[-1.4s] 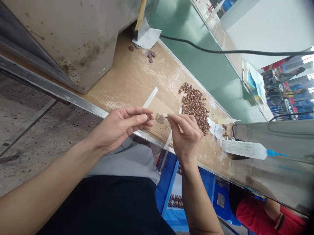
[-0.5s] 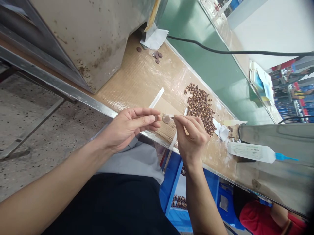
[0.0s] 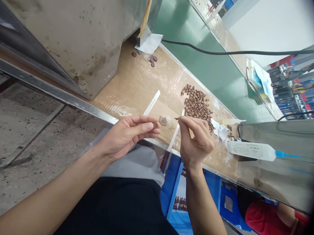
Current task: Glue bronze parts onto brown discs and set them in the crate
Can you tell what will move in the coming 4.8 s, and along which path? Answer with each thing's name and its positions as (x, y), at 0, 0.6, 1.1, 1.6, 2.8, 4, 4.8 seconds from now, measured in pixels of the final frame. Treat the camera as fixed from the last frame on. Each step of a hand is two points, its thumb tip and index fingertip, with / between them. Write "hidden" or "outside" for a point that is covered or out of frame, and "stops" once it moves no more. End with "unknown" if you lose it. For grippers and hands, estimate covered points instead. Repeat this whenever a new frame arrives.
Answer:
brown disc: (155, 125) (166, 135) (167, 135) (166, 135) (183, 136) (224, 157) hidden
small bronze part: (177, 119) (178, 133) (175, 134) (173, 134) (186, 137) (227, 158) hidden
left hand: (156, 126)/(157, 122) (168, 135)/(164, 133) (170, 135)/(164, 132) (169, 135)/(163, 133) (178, 135)/(172, 132) unknown
right hand: (182, 121)/(179, 119) (181, 135)/(182, 132) (179, 135)/(180, 133) (177, 137)/(180, 135) (192, 138)/(191, 135) (228, 162)/(229, 158) (180, 174)/(176, 172)

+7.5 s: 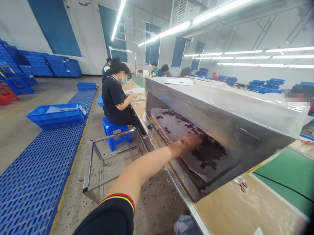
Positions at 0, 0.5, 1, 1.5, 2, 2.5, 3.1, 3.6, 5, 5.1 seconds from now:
left hand: (200, 148)/(199, 144) (197, 147)/(196, 144) outside outside outside outside outside outside outside outside

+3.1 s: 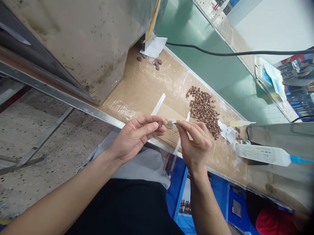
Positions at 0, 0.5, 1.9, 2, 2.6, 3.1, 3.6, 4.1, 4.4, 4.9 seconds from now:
brown disc: (160, 124) (160, 124) (168, 134) (170, 136) (171, 136) (171, 137) (173, 137) (181, 138) (211, 139) (208, 139)
small bronze part: (175, 123) (174, 123) (184, 132) (182, 134) (178, 136) (176, 137) (178, 137) (186, 138) (214, 140) (218, 144)
left hand: (160, 125)/(163, 121) (160, 124)/(163, 120) (169, 131)/(168, 130) (171, 133)/(168, 132) (173, 134)/(169, 132) (173, 135)/(169, 132) (176, 135)/(171, 133) (184, 137)/(178, 134) (173, 131)/(171, 128) (171, 130)/(168, 128)
right hand: (182, 125)/(176, 123) (181, 126)/(176, 124) (188, 134)/(191, 131) (186, 135)/(189, 132) (182, 138)/(184, 134) (181, 140)/(183, 137) (181, 140)/(184, 139) (186, 142)/(191, 140) (214, 145)/(214, 140) (212, 144)/(209, 140)

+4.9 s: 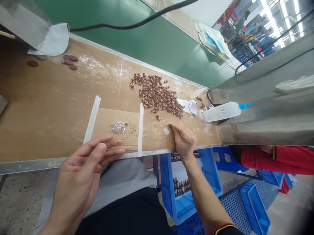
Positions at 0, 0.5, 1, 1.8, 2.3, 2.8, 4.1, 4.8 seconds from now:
brown disc: (170, 125) (174, 131) (173, 183) (174, 176) (194, 156) hidden hidden hidden
small bronze part: (172, 129) (177, 132) (177, 183) (179, 173) hidden hidden hidden hidden
left hand: (107, 144)/(110, 140) (126, 154)/(128, 151) (164, 185)/(177, 188) (173, 180)/(170, 192) (155, 177)/(148, 177) (153, 181)/(146, 182) outside unknown
right hand: (175, 128)/(171, 126) (179, 136)/(177, 133) (188, 189)/(199, 191) (180, 173)/(193, 175) (195, 159)/(191, 156) (173, 162)/(173, 163) (159, 121)/(159, 124) unknown

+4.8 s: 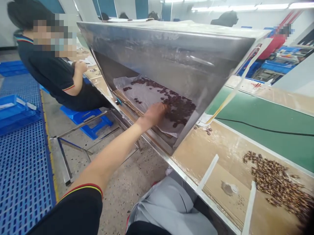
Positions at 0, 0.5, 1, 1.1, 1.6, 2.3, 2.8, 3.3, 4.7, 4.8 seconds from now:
brown disc: hidden hidden hidden (208, 184) (229, 192) (236, 210) hidden hidden (222, 181) (222, 181)
small bronze part: hidden hidden hidden hidden (262, 210) (242, 213) (284, 217) (275, 209) (240, 189) (240, 189)

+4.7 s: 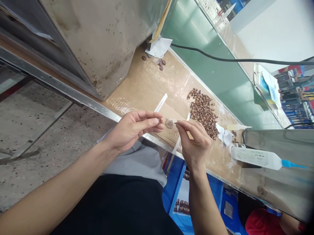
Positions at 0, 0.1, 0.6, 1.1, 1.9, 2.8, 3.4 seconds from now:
brown disc: (160, 121) (160, 121) (165, 125) (177, 133) (177, 135) (182, 138) (191, 137)
small bronze part: (175, 123) (175, 123) (187, 122) (186, 133) (183, 134) (185, 138) (194, 137)
left hand: (161, 121)/(162, 117) (161, 120)/(162, 116) (167, 125)/(168, 122) (179, 132)/(177, 131) (179, 136)/(176, 134) (186, 137)/(180, 137) (189, 135)/(182, 131)
right hand: (181, 125)/(176, 124) (181, 125)/(177, 124) (192, 125)/(191, 123) (187, 135)/(192, 132) (184, 137)/(189, 134) (186, 141)/(193, 139) (196, 140)/(199, 138)

